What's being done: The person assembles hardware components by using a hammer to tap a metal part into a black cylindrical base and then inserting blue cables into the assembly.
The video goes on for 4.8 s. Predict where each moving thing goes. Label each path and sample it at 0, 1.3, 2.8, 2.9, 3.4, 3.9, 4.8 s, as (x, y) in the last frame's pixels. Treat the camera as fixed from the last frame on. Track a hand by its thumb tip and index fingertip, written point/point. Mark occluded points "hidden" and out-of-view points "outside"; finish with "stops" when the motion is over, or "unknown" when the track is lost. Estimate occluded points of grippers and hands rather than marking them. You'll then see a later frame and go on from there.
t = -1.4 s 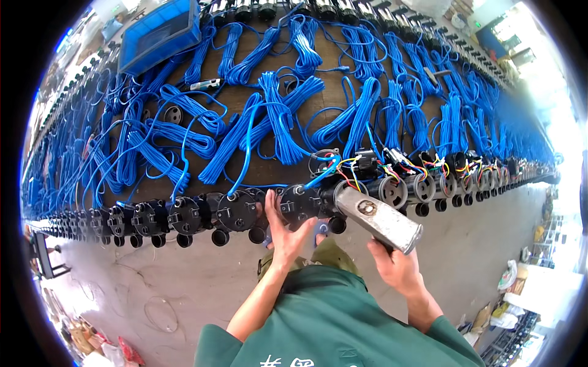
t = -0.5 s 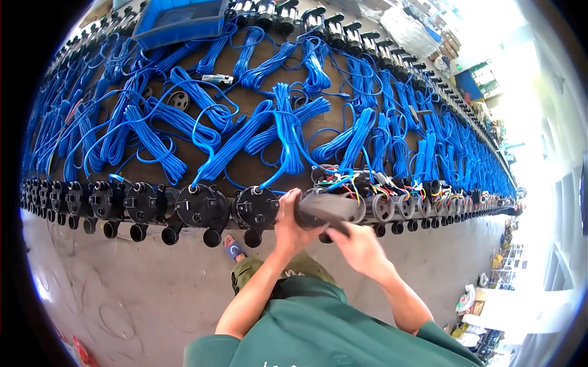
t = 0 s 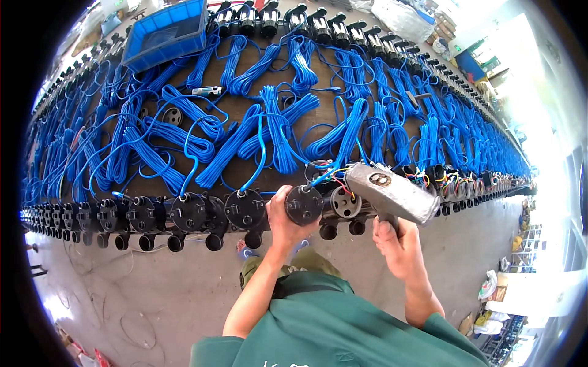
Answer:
steel hammer with dark handle: (390, 198) (386, 214) (409, 204) (407, 202) (420, 188) (428, 190) (428, 190)
black pump cap with blue cable: (321, 173) (321, 173) (321, 173) (321, 173) (308, 175) (370, 172) (364, 174)
left hand: (315, 216)/(291, 188) (318, 220)/(292, 189) (334, 219)/(320, 205) (350, 198)/(343, 190) (323, 170)/(304, 166) (373, 190)/(381, 166) (375, 197)/(357, 193)
right hand: (374, 223)/(377, 239) (364, 238)/(352, 250) (416, 221)/(420, 222) (418, 215)/(424, 213) (425, 185)/(428, 172) (375, 139)/(356, 155) (359, 143)/(347, 163)

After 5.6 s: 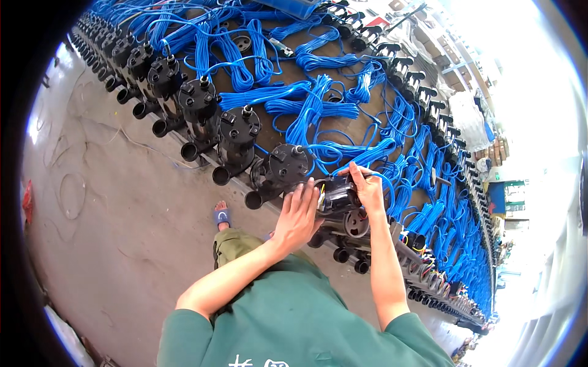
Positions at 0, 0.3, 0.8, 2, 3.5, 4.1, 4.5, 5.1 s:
steel hammer with dark handle: (405, 252) (405, 252) (405, 252) (405, 252) (310, 123) (407, 128) (394, 231) (407, 233)
black pump cap with blue cable: (338, 195) (335, 193) (328, 197) (322, 199) (318, 200) (322, 199) (323, 201) (329, 200)
left hand: (320, 221)/(318, 189) (313, 217)/(314, 195) (297, 210)/(298, 191) (323, 202)/(325, 181) (328, 201)/(326, 190) (322, 199)/(325, 181) (326, 204)/(326, 185) (327, 228)/(333, 179)
right hand: (351, 165)/(343, 174) (345, 167)/(346, 171) (336, 171)/(339, 179) (403, 245)/(410, 236) (294, 148)/(314, 148) (399, 142)/(394, 163) (376, 246)/(372, 257) (381, 243)/(376, 250)

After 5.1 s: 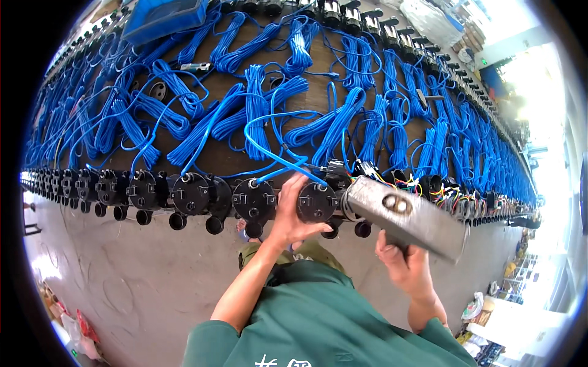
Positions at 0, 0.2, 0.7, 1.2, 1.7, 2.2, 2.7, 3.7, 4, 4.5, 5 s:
steel hammer with dark handle: (404, 223) (324, 208) (361, 200) (352, 201) (369, 209) (323, 215) (320, 214) (360, 227) (395, 224) (401, 227) (371, 253)
black pump cap with blue cable: (316, 202) (314, 201) (316, 202) (314, 205) (312, 201) (313, 204) (309, 203) (304, 208) stops
left hand: (329, 227)/(309, 178) (326, 221)/(311, 181) (329, 220)/(312, 183) (326, 220)/(309, 183) (324, 215)/(301, 178) (321, 220)/(308, 184) (321, 224)/(307, 185) (306, 237)/(303, 224) (302, 234)/(303, 221) (300, 235)/(298, 220) (305, 235)/(299, 225)
right hand: (379, 243)/(379, 245) (327, 231)/(337, 234) (361, 227)/(366, 235) (347, 232)/(345, 233) (361, 244)/(362, 244) (321, 247)/(322, 256) (328, 243)/(326, 255) (355, 239)/(351, 256) (395, 235)/(379, 252) (394, 239)/(382, 254) (356, 261)/(359, 263)

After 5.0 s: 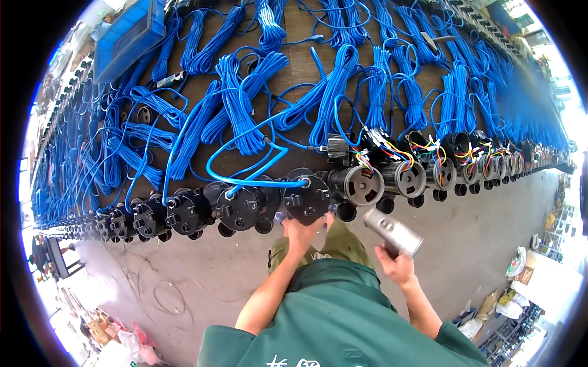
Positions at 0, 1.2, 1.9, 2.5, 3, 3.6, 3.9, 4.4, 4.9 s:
steel hammer with dark handle: (392, 236) (347, 263) (359, 243) (343, 271) (350, 254) (348, 261) (342, 261) (357, 250) (379, 212)
left hand: (322, 220)/(315, 209) (321, 216)/(319, 207) (309, 235)/(302, 221) (323, 216)/(311, 201) (326, 221)/(317, 208) (320, 224)/(310, 212) stops
right hand: (373, 248)/(378, 249) (352, 260)/(359, 258) (365, 253)/(369, 251) (352, 253)/(355, 248) (355, 253)/(362, 250) (351, 250)/(363, 253) (348, 243)/(355, 245) (360, 258)/(364, 254) (368, 231)/(370, 240)

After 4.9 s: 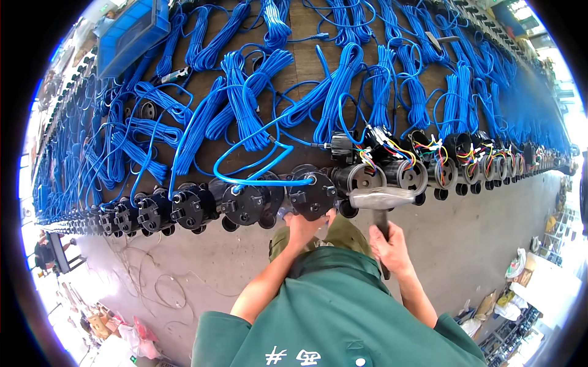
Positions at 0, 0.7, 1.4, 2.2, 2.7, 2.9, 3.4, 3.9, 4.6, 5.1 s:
steel hammer with dark handle: (381, 209) (384, 209) (382, 215) (371, 212) (318, 208) (334, 200) (362, 186) (297, 199) (489, 168) (494, 176)
black pump cap with blue cable: (312, 194) (312, 194) (312, 194) (312, 194) (318, 189) (305, 195) (295, 188) (288, 183) (298, 188) (308, 193)
black pump cap with blue cable: (343, 145) (343, 145) (343, 145) (343, 145) (343, 145) (343, 145) (343, 145) (343, 145) (352, 139) (353, 135)
left hand: (325, 218)/(315, 204) (322, 217)/(313, 203) (323, 213)/(314, 199) (335, 227)/(285, 189) (329, 195)/(296, 172) (334, 197)/(293, 171) (308, 195)/(280, 172) (279, 189)/(281, 171) (350, 138)/(346, 128) (331, 137)/(322, 129)
right hand: (370, 227)/(372, 237) (386, 224)/(375, 239) (376, 232)/(377, 243) (363, 236)/(367, 226) (323, 231)/(333, 224) (344, 229)/(350, 232) (372, 215)/(378, 216) (322, 222)/(338, 217) (487, 180)/(492, 181) (487, 177)/(492, 176)

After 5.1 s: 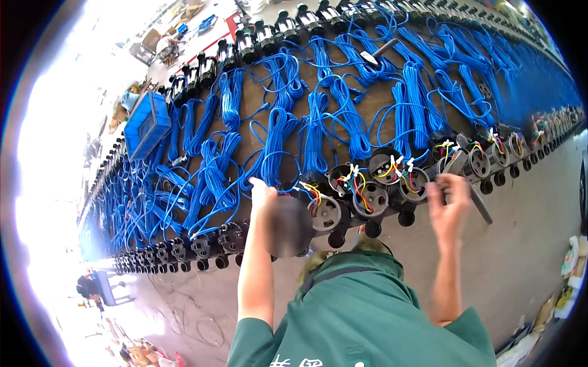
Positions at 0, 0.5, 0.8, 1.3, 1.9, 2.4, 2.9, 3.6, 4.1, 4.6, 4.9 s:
black pump cap with blue cable: (281, 188) (285, 185) (287, 183) (276, 186) (293, 191) (294, 212) (291, 211) (291, 218) (288, 222) (284, 221) (283, 226)
left hand: (277, 192)/(272, 186) (288, 185)/(281, 179) (274, 176)/(262, 168) (268, 194)/(254, 183) (296, 216)/(290, 213) (299, 231)/(277, 212) (296, 231)/(278, 213) (299, 239)/(274, 216) (292, 243)/(272, 219) (280, 222)/(274, 207) (279, 226)/(273, 209)
right hand: (428, 186)/(440, 180) (293, 219)/(297, 214) (271, 191)/(272, 188) (263, 166)/(262, 178) (274, 173)/(277, 175) (282, 188)/(288, 188) (276, 192)/(284, 191) (274, 204)/(276, 200) (269, 213)/(270, 207) (383, 167)/(385, 157) (479, 198)/(488, 186)

